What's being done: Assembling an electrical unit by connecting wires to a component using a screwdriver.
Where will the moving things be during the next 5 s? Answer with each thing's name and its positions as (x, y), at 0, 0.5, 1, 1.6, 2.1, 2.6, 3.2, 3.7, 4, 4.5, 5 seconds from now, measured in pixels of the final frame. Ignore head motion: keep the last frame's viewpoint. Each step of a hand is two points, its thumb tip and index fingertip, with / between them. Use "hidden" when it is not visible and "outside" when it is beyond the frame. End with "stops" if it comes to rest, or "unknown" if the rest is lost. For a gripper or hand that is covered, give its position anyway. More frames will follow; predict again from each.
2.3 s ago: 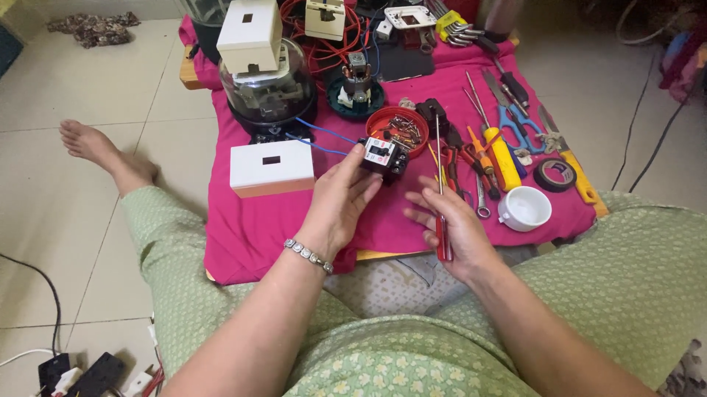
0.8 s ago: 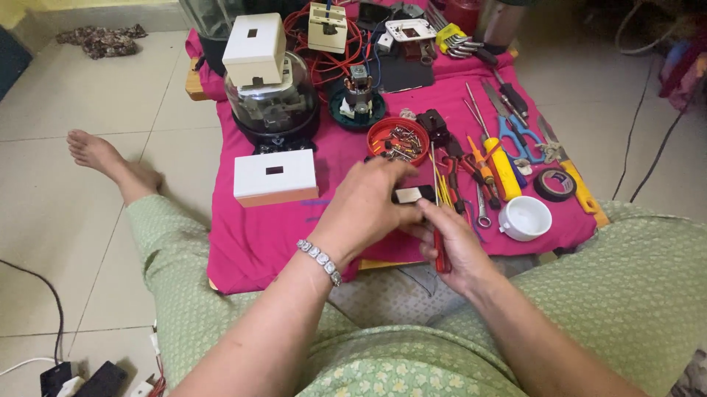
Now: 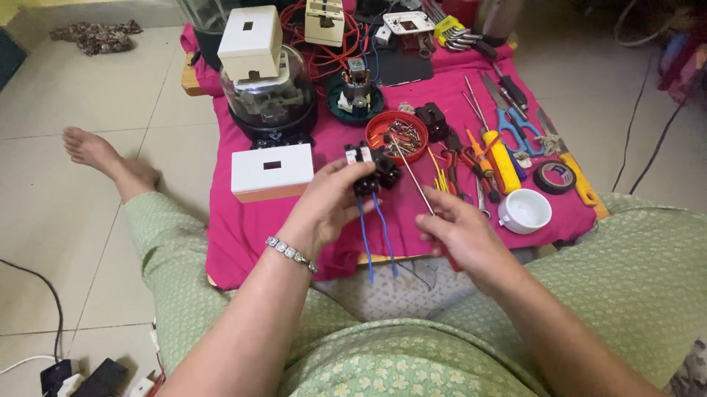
black circuit breaker with white label and blue wires: (362, 168) (358, 130) (358, 167) (351, 195) (356, 196) stops
long red-handled screwdriver: (429, 207) (430, 207) (433, 231) (421, 251) (425, 256) (424, 252) (422, 253) (424, 250) (417, 261) (420, 248) (428, 253)
left hand: (373, 162)/(354, 160) (375, 150)/(342, 116) (359, 191)/(350, 150) (350, 211)/(352, 185) (354, 218)/(355, 183) stops
right hand: (422, 223)/(423, 193) (448, 232)/(433, 203) (442, 249)/(435, 222) (435, 269)/(422, 246) (437, 259)/(414, 244) (429, 267)/(419, 246) (428, 280)/(421, 244) (433, 284)/(423, 246) (424, 280)/(413, 250) (431, 263)/(419, 255) (444, 264)/(431, 256)

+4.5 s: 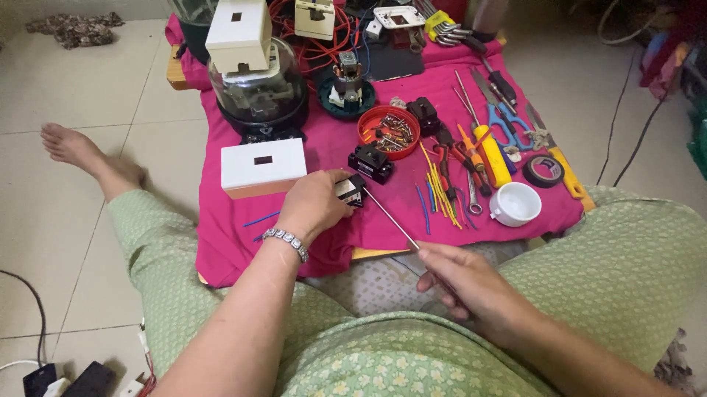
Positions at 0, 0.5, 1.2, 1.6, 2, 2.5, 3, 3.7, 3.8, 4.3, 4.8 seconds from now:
long red-handled screwdriver: (414, 244) (422, 249) (422, 245) (421, 243) (420, 241) (423, 243) (421, 251) stops
right hand: (425, 259)/(413, 251) (438, 259)/(425, 252) (433, 270)/(430, 245) (429, 268)/(431, 244) (426, 270)/(425, 237) (439, 263)/(430, 246) (439, 264)/(419, 256) (437, 270)/(425, 253) (432, 281)/(424, 250) (430, 272)/(429, 249) (442, 266)/(427, 272)

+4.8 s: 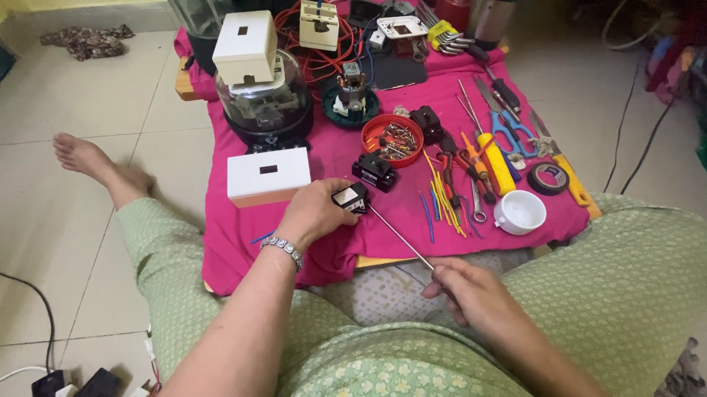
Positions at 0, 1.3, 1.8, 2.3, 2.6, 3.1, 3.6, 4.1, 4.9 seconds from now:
black circuit breaker with white label and blue wires: (350, 198) (348, 197) (349, 196) (352, 198) (372, 216) (386, 229) (401, 186) (356, 183) (361, 184)
long red-handled screwdriver: (424, 260) (429, 250) (426, 252) (459, 236) (446, 205) (415, 210) (432, 187) (418, 189) (407, 193)
bunch of short coloured wire pieces: (444, 202) (444, 202) (444, 202) (444, 202) (444, 202) (444, 202) (444, 202) (444, 202) (417, 196)
left hand: (349, 224)/(348, 188) (350, 220)/(347, 188) (351, 220)/(347, 187) (351, 223)/(352, 187) (366, 236)/(377, 195) (373, 246)/(391, 214) (384, 167)/(361, 165) (349, 166)/(338, 174) (354, 170)/(347, 178)
right hand: (443, 271)/(428, 278) (442, 265)/(442, 249) (438, 277)/(431, 251) (469, 256)/(459, 244) (428, 227)/(429, 215) (398, 234)/(398, 218) (409, 185)/(408, 190) (413, 208)/(422, 188) (450, 204)/(443, 197)

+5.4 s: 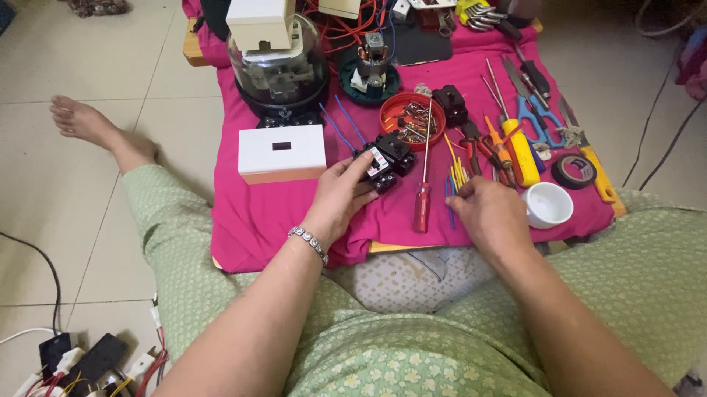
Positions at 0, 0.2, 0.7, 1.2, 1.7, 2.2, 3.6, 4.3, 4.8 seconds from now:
bunch of short coloured wire pieces: (456, 179) (456, 183) (459, 182) (462, 182) (456, 189) (460, 195) (458, 196) stops
right hand: (454, 205)/(461, 200) (457, 201)/(462, 200) (446, 200)/(457, 195) (458, 199)/(450, 189) (458, 196)/(464, 189) (471, 205)/(475, 208) (479, 191)/(472, 184) (460, 207)/(465, 195) (463, 194)/(465, 193)

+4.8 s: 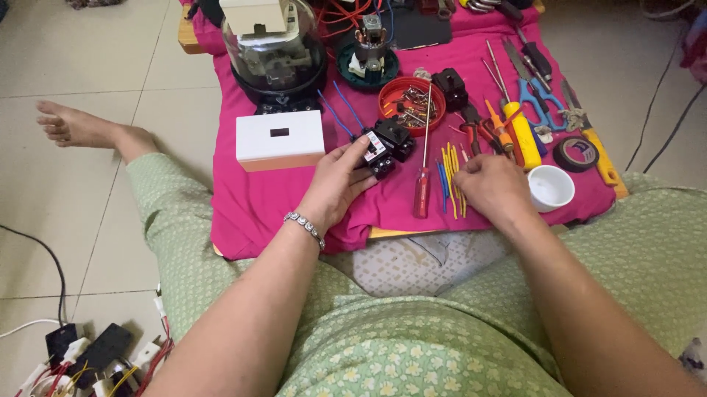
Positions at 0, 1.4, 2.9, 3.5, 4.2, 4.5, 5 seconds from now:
short yellow wire: hidden (409, 200) (391, 221) (392, 221) (392, 219) stops
short yellow wire: hidden (414, 201) (401, 221) (401, 222) (403, 219) (402, 214) (400, 212)
right hand: (462, 180)/(464, 179) (406, 203)/(407, 192) (393, 229)/(406, 209) (392, 223)/(405, 208) (396, 221)/(410, 204) (392, 215)/(410, 200) (397, 214)/(413, 197)

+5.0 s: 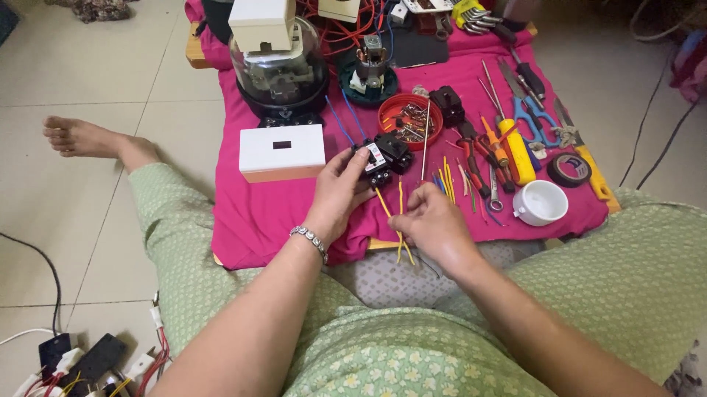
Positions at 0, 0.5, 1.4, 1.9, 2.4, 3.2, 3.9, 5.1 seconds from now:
black circuit breaker with white label and blue wires: (374, 162) (376, 161) (378, 158) (368, 140) (363, 143) (400, 131) (392, 124) (406, 159)
long red-handled screwdriver: (423, 175) (423, 175) (423, 175) (423, 175) (423, 175) (423, 175) (436, 175) (500, 209)
plain black breaker block: (395, 151) (395, 151) (395, 151) (395, 151) (395, 146) (478, 119) (488, 115) (488, 115)
short yellow wire: (393, 224) (392, 223) (390, 225) (366, 210) (362, 212) (374, 204) hidden (314, 189)
left hand: (365, 147)/(353, 150) (367, 148)/(359, 155) (369, 143)/(362, 151) (364, 122)/(348, 125) (360, 129)/(345, 130) (400, 122)/(390, 111) (389, 141)/(383, 120) (395, 167)/(386, 161)
right hand: (398, 224)/(413, 208) (395, 226)/(407, 212) (400, 209)/(415, 205) (436, 174)/(442, 171) (398, 169)/(414, 153) (463, 140)/(501, 130) (428, 185)/(442, 203) (504, 228)/(494, 237)

